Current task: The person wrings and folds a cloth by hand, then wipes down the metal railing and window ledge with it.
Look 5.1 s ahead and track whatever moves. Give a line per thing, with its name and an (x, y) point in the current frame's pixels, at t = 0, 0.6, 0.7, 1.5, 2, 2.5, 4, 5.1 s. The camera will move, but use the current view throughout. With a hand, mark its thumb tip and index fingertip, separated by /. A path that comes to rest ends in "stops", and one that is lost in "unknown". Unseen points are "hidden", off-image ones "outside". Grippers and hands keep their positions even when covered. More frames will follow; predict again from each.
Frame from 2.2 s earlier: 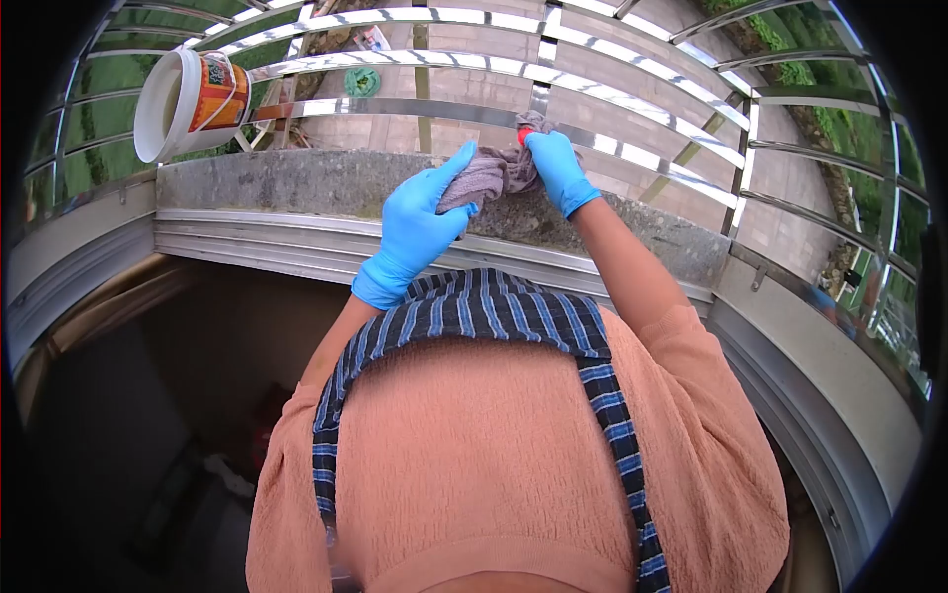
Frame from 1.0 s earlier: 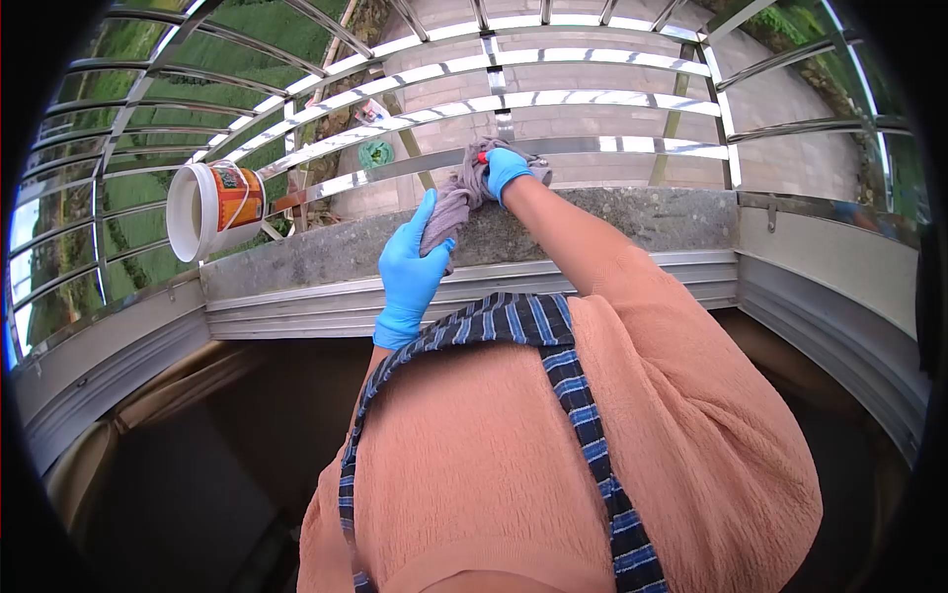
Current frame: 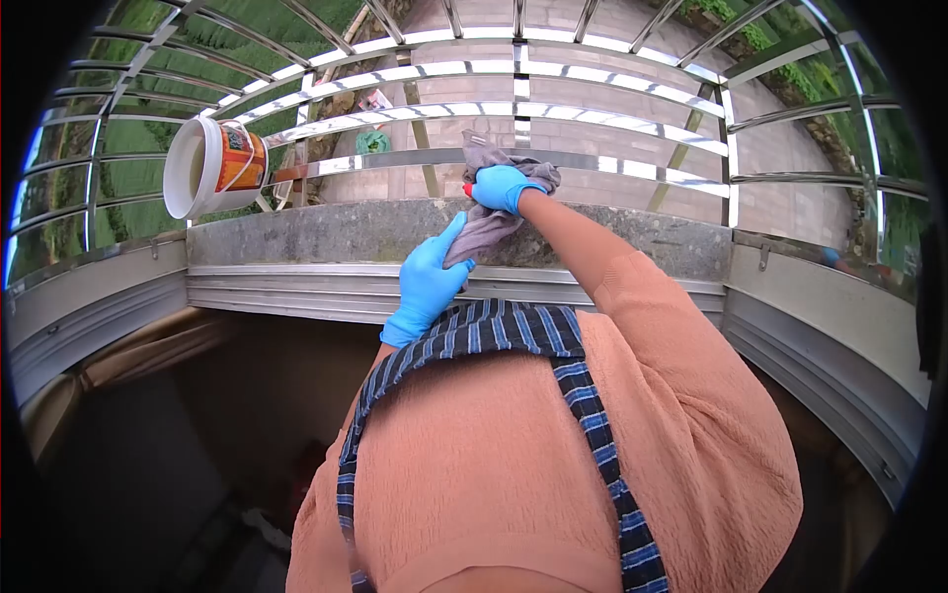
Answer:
gray-purple cleaning cloth: (492, 215) (529, 183) (516, 168) (487, 169) (579, 192) (561, 187) (554, 169) (624, 169)
left hand: (469, 264)/(462, 216) (475, 255)/(471, 202) (476, 247)/(473, 193) (455, 251)/(448, 200) (516, 236)/(531, 188) (519, 246)/(527, 196) (525, 137)/(516, 101) (583, 138)/(572, 127)
right hand: (468, 191)/(481, 188) (546, 115)/(535, 117) (512, 100)/(506, 104) (502, 156)/(495, 137) (575, 146)/(592, 156) (523, 147)/(549, 168) (539, 150)/(545, 157) (630, 152)/(638, 163)

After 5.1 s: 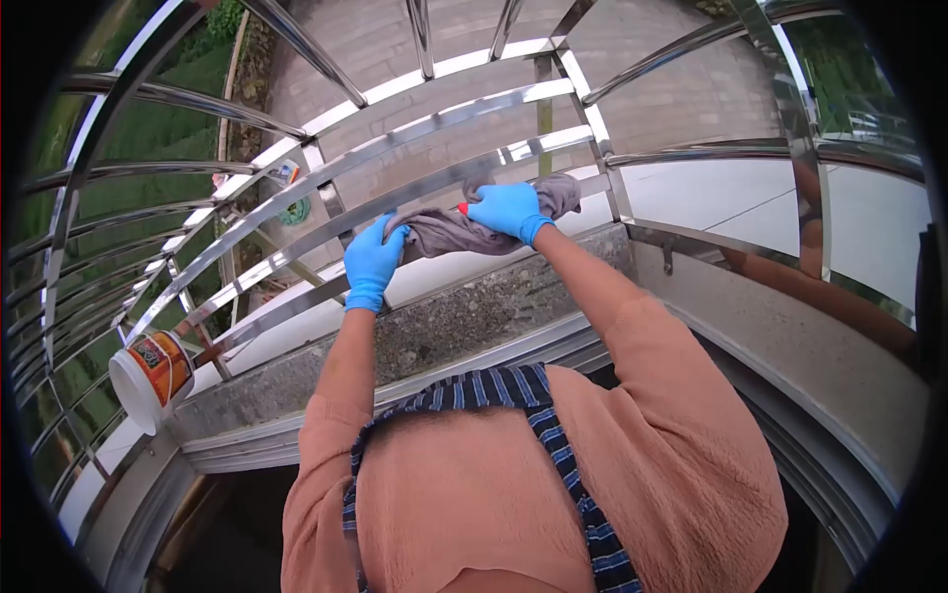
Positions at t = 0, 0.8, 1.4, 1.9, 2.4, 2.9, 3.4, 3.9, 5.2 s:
gray-purple cleaning cloth: (467, 231) (529, 232) (442, 262) (483, 231) (457, 220) (400, 248) (376, 234) (353, 248) (340, 261)
left hand: (404, 228)/(393, 216) (445, 258)/(450, 227) (404, 293)/(397, 264) (398, 299)/(387, 270) (410, 294)/(397, 270) (371, 295)/(355, 274) (320, 260)/(307, 245) (285, 269)/(272, 252) (215, 385)/(200, 346)
right hand: (465, 208)/(484, 207) (609, 192)/(593, 183) (476, 214)/(471, 218) (575, 148)/(564, 140) (438, 155)/(470, 155) (332, 232)/(348, 222) (339, 199)/(349, 204) (337, 222)/(357, 207) (329, 215)/(363, 202)

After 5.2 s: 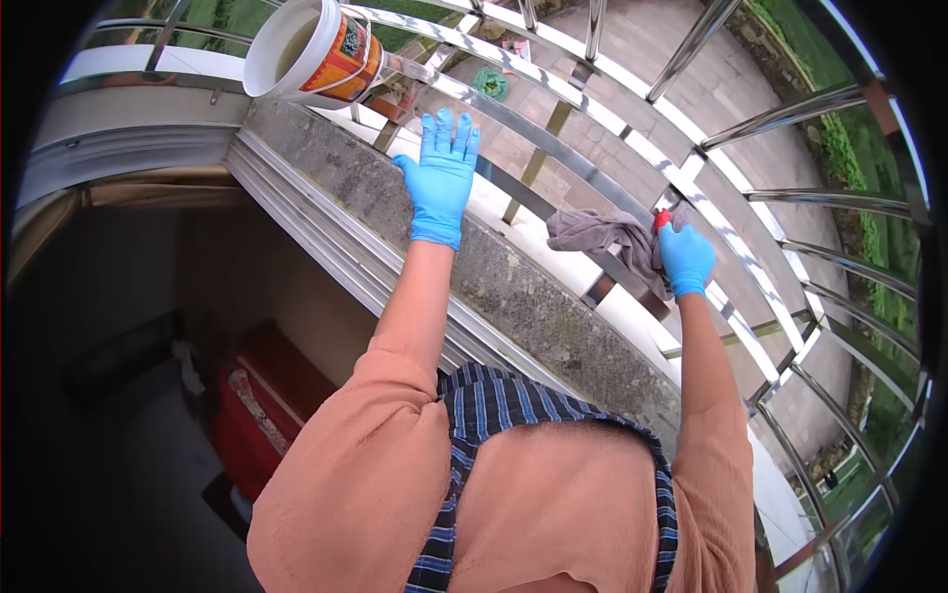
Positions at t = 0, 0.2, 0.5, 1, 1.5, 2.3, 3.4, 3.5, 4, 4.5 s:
gray-purple cleaning cloth: (615, 240) (617, 237) (626, 249) (513, 265) (380, 140) (274, 130) (299, 120) (302, 142) (302, 181) (340, 193)
left hand: (390, 151)/(432, 110) (382, 193)/(434, 148) (431, 244)/(479, 201) (494, 320)/(527, 256) (319, 151)/(352, 131) (213, 110)/(247, 75) (232, 131)/(277, 115) (232, 135)/(274, 123) (220, 163)/(258, 152) (285, 162)/(320, 159)
right hand: (663, 217)/(678, 241) (666, 218)/(679, 234) (678, 235)/(677, 226) (558, 419)/(506, 239) (516, 156)/(499, 99) (354, 172)/(397, 111) (428, 73)/(423, 56) (432, 107)/(428, 94) (463, 184)/(475, 170) (393, 156)/(397, 162)

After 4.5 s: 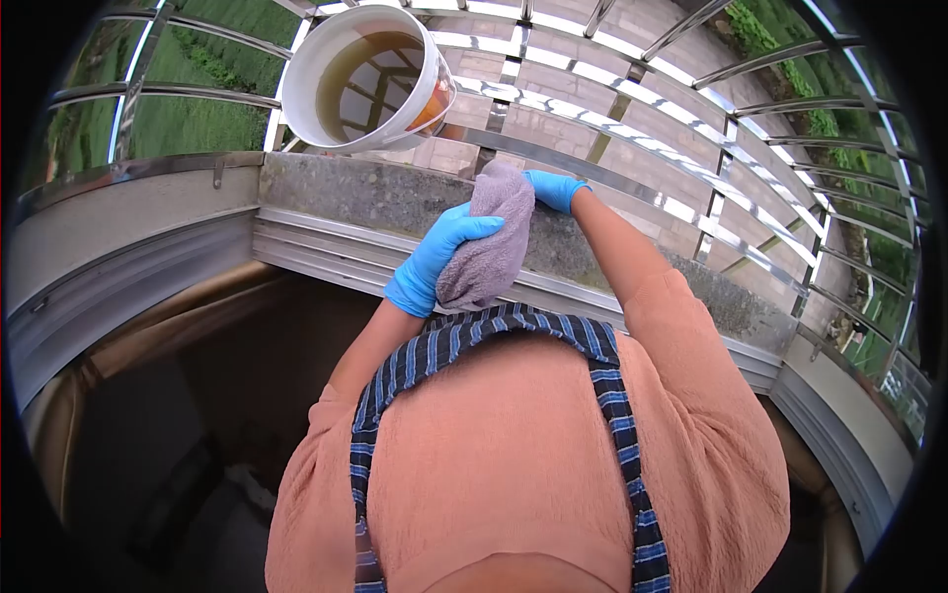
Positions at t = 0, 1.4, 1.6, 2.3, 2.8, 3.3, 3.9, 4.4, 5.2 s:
gray-purple cleaning cloth: (496, 237) (503, 196) (514, 202) (534, 212) (534, 207) (489, 172) (471, 208) (503, 169) (490, 178)
left hand: (493, 217)/(512, 204) (498, 215)/(511, 207) (508, 223)/(523, 210) (524, 233)/(538, 223) (512, 206)/(526, 192) (473, 212)/(482, 213) (435, 196)/(448, 198) (483, 224)/(485, 227) (467, 211)/(468, 221)
right hand: (505, 184)/(499, 189) (478, 177)/(472, 179) (476, 185)/(475, 180) (491, 189)/(487, 183) (496, 182)/(486, 175) (529, 154)/(520, 128) (453, 173)/(453, 166) (539, 141)/(525, 125) (489, 131)/(484, 120)

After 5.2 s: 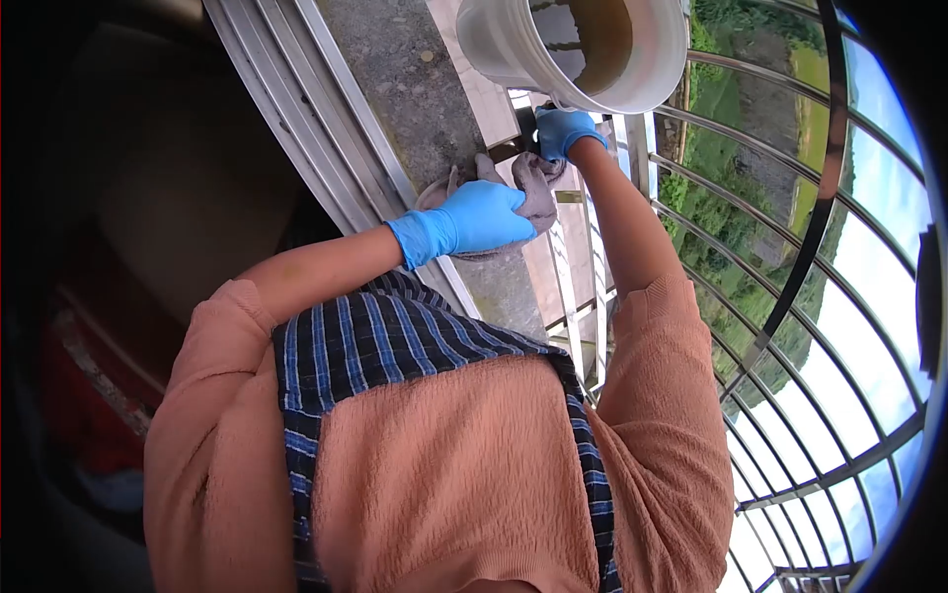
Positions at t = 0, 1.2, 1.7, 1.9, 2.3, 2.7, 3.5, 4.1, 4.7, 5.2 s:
gray-purple cleaning cloth: (530, 193) (558, 230) (582, 210) (579, 190) (575, 189) (570, 208) (573, 194) (566, 177) (558, 170) (571, 201)
left hand: (532, 232)/(506, 225) (545, 300)/(526, 286) (577, 262)/(556, 249) (583, 239)/(560, 228) (578, 232)/(561, 217) (565, 256)/(555, 240) (580, 250)/(561, 241) (567, 240)/(544, 233) (563, 233)/(539, 230) (572, 270)/(550, 260)
right hand: (546, 142)/(547, 126) (567, 164)/(568, 146) (598, 124)/(594, 104) (588, 90)/(586, 80) (582, 95)/(580, 90) (595, 134)/(590, 127) (587, 126)/(583, 121) (596, 109)/(587, 102) (586, 92)/(584, 82) (605, 150)/(601, 133)

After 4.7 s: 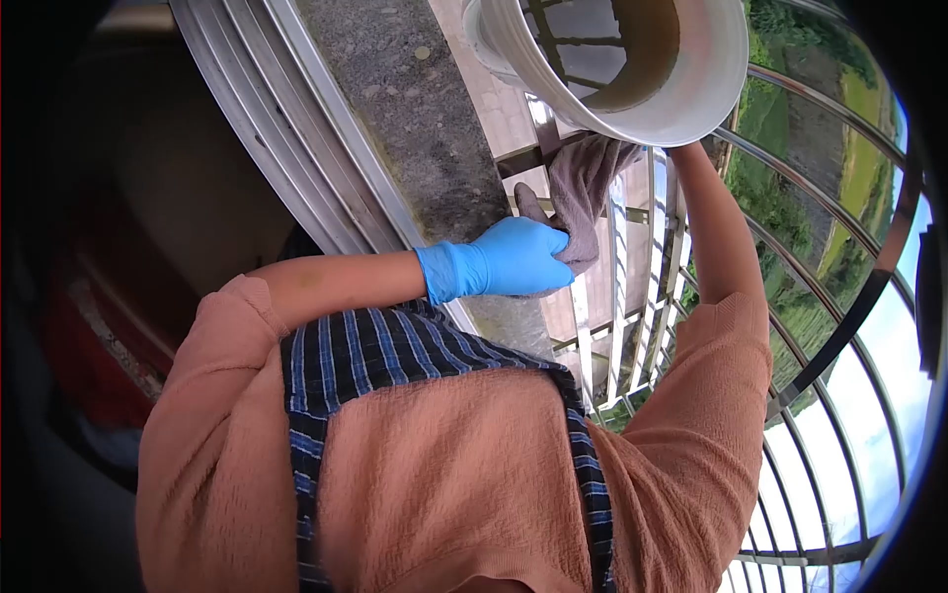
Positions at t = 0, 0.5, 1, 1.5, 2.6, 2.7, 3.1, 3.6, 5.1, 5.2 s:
gray-purple cleaning cloth: (578, 193) (587, 232) (602, 263) (609, 236) (661, 237) (668, 218) (627, 169) (625, 167) (661, 417) (661, 417)
left hand: (567, 277)/(543, 267) (571, 323)/(549, 305) (579, 353)/(556, 333) (588, 317)/(570, 302) (622, 284)/(627, 271) (630, 258)/(638, 247) (602, 172)/(609, 167) (599, 170)/(595, 165) (754, 473)/(764, 435) (756, 486)/(767, 447)
right hand: (623, 99)/(621, 86) (637, 171)/(636, 149) (656, 182)/(642, 168) (634, 144)/(615, 142) (714, 232)/(715, 199) (715, 204)/(714, 177) (671, 133)/(660, 135) (671, 131)/(656, 121) (658, 419)/(670, 401) (653, 413)/(663, 394)

